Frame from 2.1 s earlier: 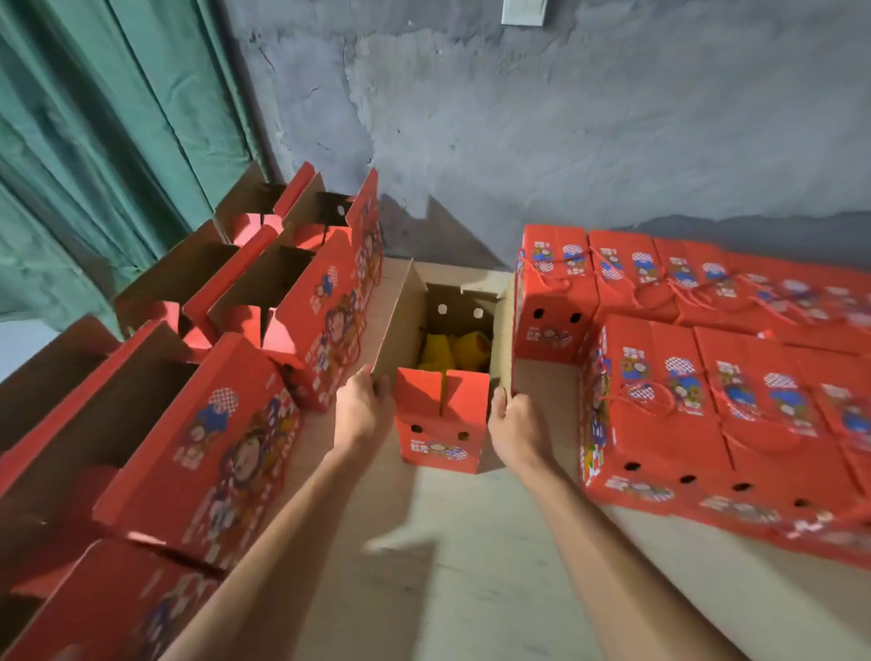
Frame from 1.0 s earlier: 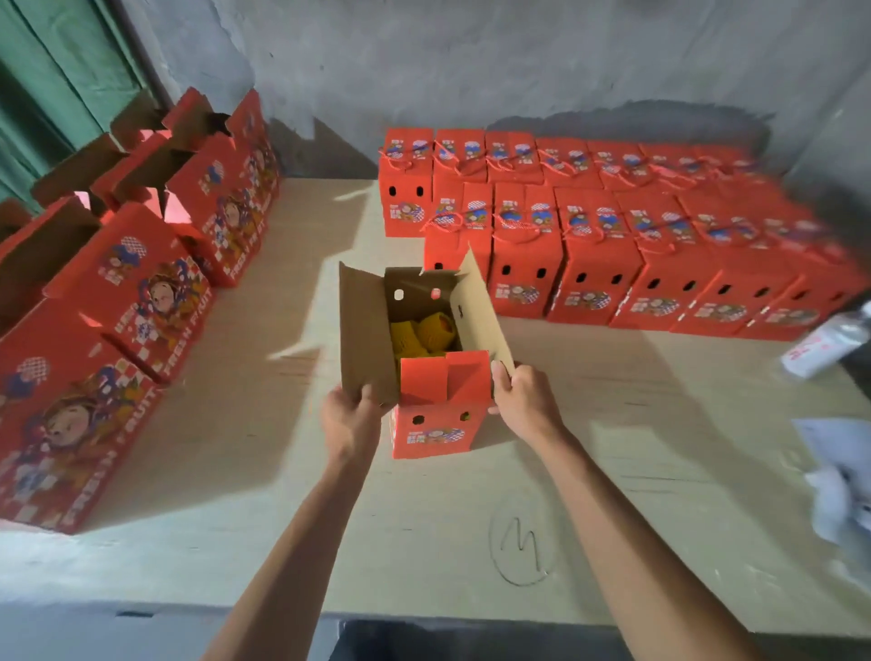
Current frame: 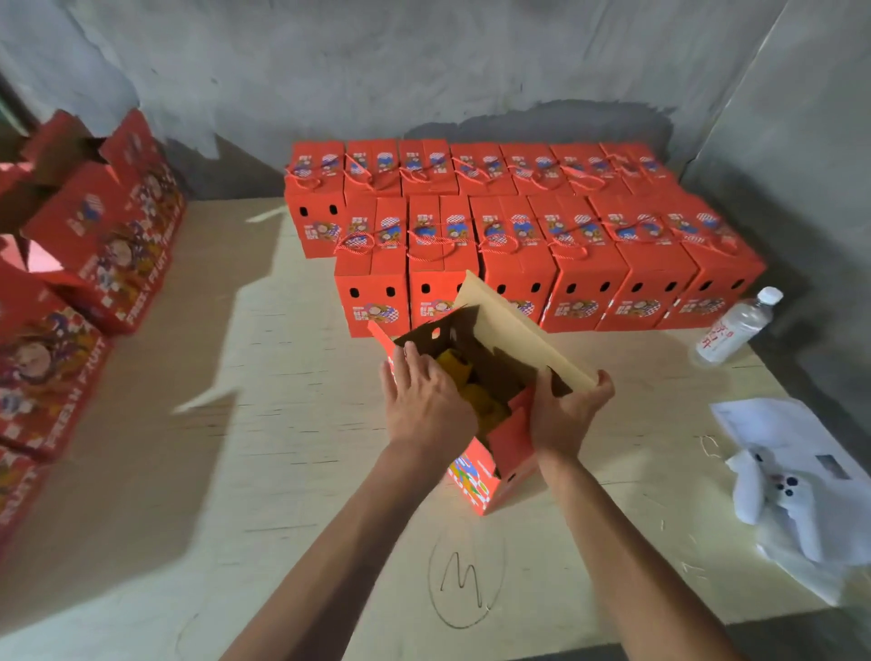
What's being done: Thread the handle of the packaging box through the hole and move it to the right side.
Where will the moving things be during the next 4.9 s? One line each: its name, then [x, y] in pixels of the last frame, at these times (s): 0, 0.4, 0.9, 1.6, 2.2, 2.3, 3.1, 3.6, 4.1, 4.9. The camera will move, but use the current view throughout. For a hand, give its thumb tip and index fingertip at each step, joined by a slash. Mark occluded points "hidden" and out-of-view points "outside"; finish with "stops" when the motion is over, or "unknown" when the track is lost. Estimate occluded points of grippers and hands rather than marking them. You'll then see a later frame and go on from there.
red cardboard fruit gift box: [483, 402] [473, 381] [477, 376] [477, 378] [474, 385] [475, 385] [482, 392] [478, 395] stops
left hand: [451, 396]/[419, 348] [429, 347]/[412, 302] [441, 379]/[423, 333] [474, 371]/[455, 339] [371, 357]/[366, 363] [408, 347]/[390, 359] [447, 359]/[403, 334] [448, 372]/[410, 340] [428, 373]/[397, 336] [437, 374]/[413, 337]
right hand: [543, 370]/[600, 370] [524, 324]/[599, 335] [493, 304]/[552, 290] [470, 345]/[464, 332] [557, 332]/[560, 335] [546, 331]/[549, 330] [510, 349]/[537, 327] [502, 368]/[529, 321] [535, 336]/[568, 350] [527, 363]/[514, 357]

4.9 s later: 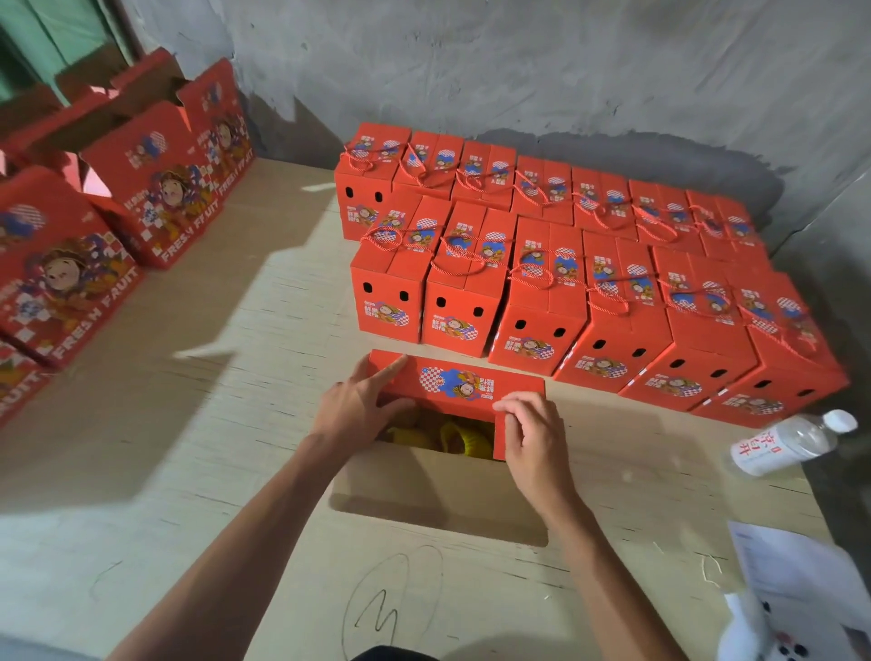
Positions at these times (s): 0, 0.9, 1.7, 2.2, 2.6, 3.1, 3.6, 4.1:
left hand: [413, 400]/[402, 353] [410, 440]/[411, 422] [375, 476]/[380, 416] [410, 411]/[359, 357] [423, 394]/[397, 386] [433, 401]/[426, 397] [434, 404]/[429, 402] [437, 395]/[433, 394]
right hand: [513, 418]/[501, 407] [514, 418]/[509, 385] [522, 499]/[523, 443] [522, 415]/[546, 411] [517, 414]/[528, 411] [492, 405]/[506, 411] [492, 405]/[505, 416] [493, 400]/[500, 408]

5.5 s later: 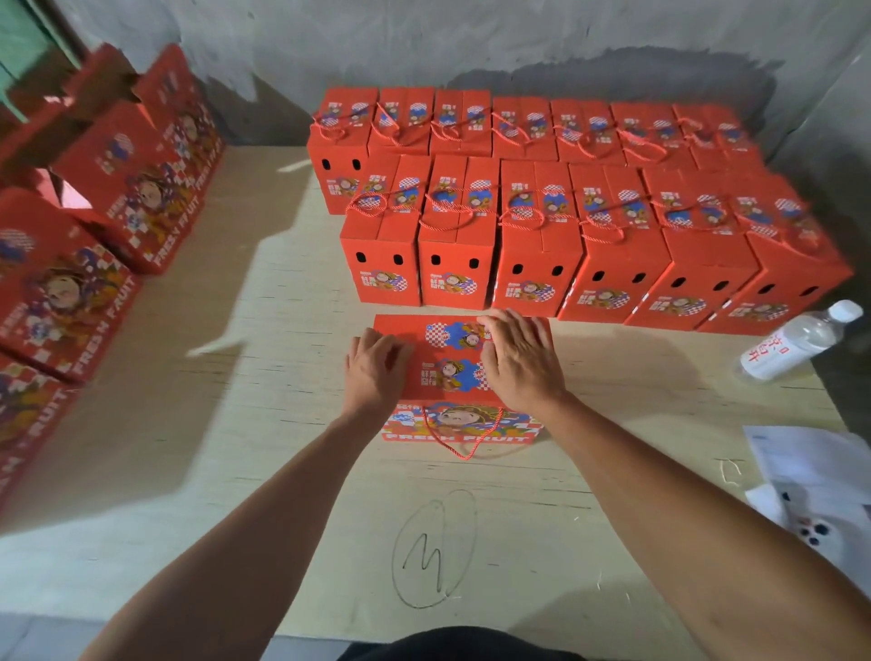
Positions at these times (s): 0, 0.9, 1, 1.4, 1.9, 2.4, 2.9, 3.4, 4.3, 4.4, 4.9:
red cardboard fruit gift box: [453, 377] [462, 387] [468, 395] [467, 408] [425, 394] [425, 396] [420, 400] [419, 405] [399, 386] [404, 388] [419, 396]
left hand: [407, 347]/[402, 352] [406, 341]/[400, 355] [408, 345]/[396, 367] [434, 362]/[405, 367] [414, 309]/[396, 319] [421, 327]/[386, 328] [420, 414]/[377, 379] [417, 413]/[381, 419] [370, 410]/[373, 425] [368, 400]/[379, 425] [366, 411]/[360, 397]
right hand: [490, 343]/[486, 322] [458, 349]/[502, 329] [461, 349]/[511, 349] [493, 344]/[499, 342] [468, 340]/[464, 402] [471, 353]/[472, 373] [462, 373]/[456, 412] [461, 376]/[467, 400] [376, 436]/[412, 398] [371, 423]/[418, 382] [381, 392]/[390, 394]

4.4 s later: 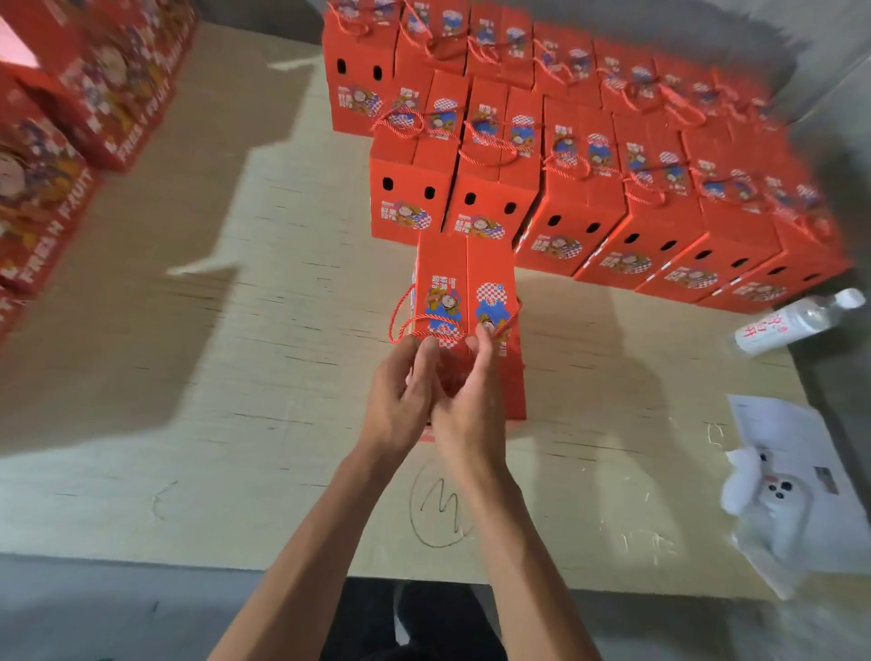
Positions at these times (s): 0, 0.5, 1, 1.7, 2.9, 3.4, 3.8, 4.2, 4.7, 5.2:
red cardboard fruit gift box: [467, 331] [460, 338] [449, 340] [458, 345] [457, 349] [443, 363] [375, 356] [262, 247] [273, 121] [324, 125]
left hand: [431, 341]/[441, 368] [420, 353]/[409, 337] [412, 333]/[421, 333] [474, 332]/[473, 326] [424, 331]/[429, 331] [399, 275]/[410, 276] [361, 213]/[382, 239] [238, 98]/[274, 109] outside/[285, 5] [338, 51]/[344, 68]
right hand: [426, 365]/[476, 327] [434, 334]/[441, 337] [450, 338]/[453, 336] [492, 335]/[483, 322] [496, 340]/[499, 329] [447, 249]/[442, 302] [370, 179]/[374, 216] [271, 82]/[255, 107] outside [332, 6]/[329, 27]

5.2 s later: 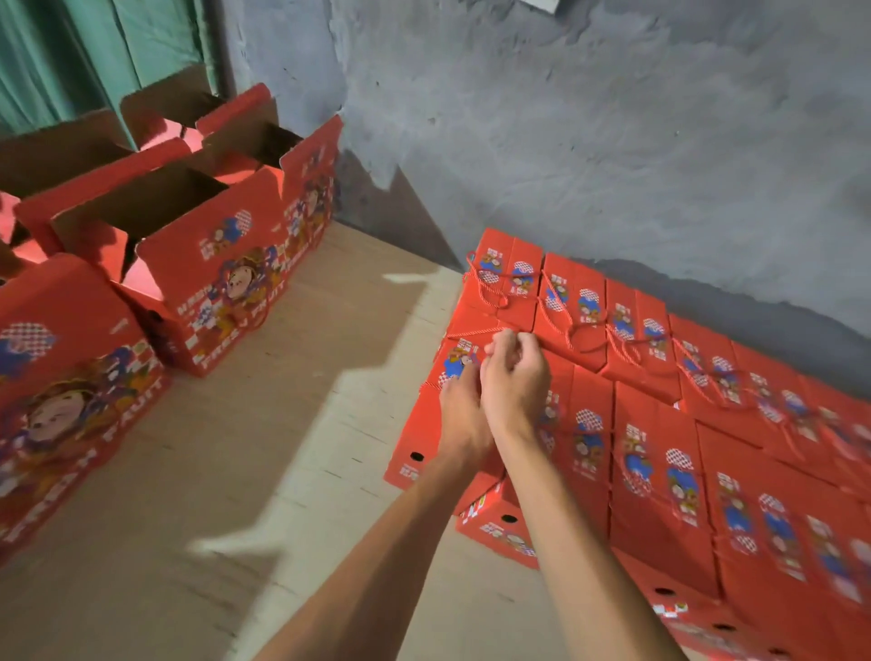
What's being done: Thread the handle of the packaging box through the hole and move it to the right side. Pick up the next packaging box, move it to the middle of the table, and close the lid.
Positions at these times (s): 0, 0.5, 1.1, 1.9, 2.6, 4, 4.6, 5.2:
red cardboard fruit gift box: outside outside outside outside outside outside [10, 613] [10, 613]
left hand: [501, 380]/[497, 385] [556, 473]/[536, 425] outside outside outside outside outside outside
right hand: [508, 334]/[495, 347] [581, 410]/[558, 417] outside outside outside outside outside outside

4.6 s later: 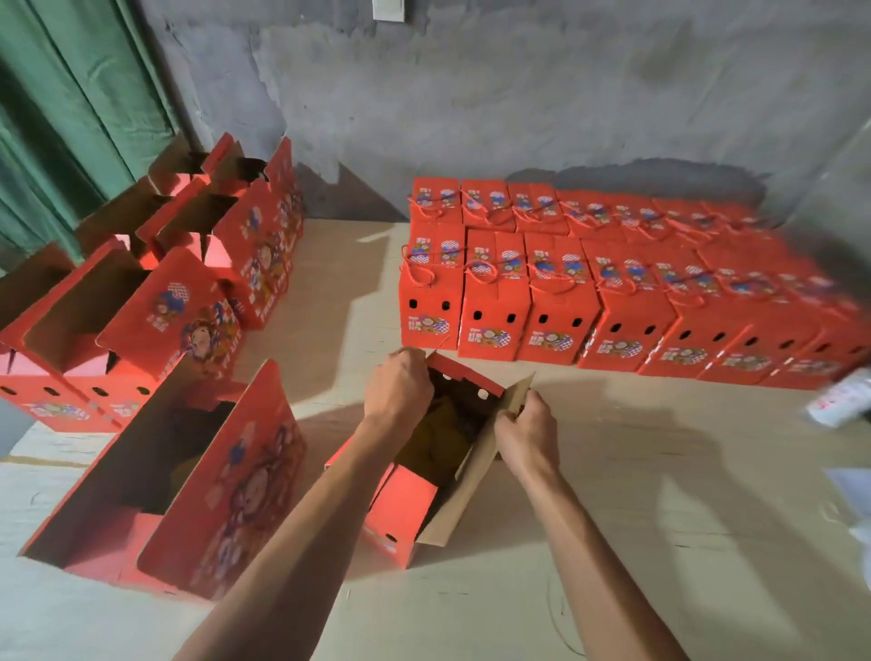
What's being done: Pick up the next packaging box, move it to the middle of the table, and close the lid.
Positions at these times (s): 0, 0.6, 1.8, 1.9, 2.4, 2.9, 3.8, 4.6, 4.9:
red cardboard fruit gift box: [433, 454] [588, 467] [618, 459] [616, 459] [594, 457] [586, 448] [582, 451] [586, 468] [582, 469]
left hand: [414, 363]/[419, 372] [644, 380]/[652, 379] [600, 429]/[609, 425] [574, 425]/[582, 419] [579, 420]/[542, 398] [589, 420]/[545, 385] [555, 411]/[526, 384] [603, 434]/[564, 422] [577, 440]/[561, 425]
right hand: [506, 414]/[509, 400] [731, 445]/[721, 457] [706, 435]/[711, 421] [729, 435]/[747, 422] [694, 429]/[739, 417] [701, 441]/[696, 420] [674, 403]/[693, 375] [674, 432]/[671, 404] [675, 442]/[671, 411]

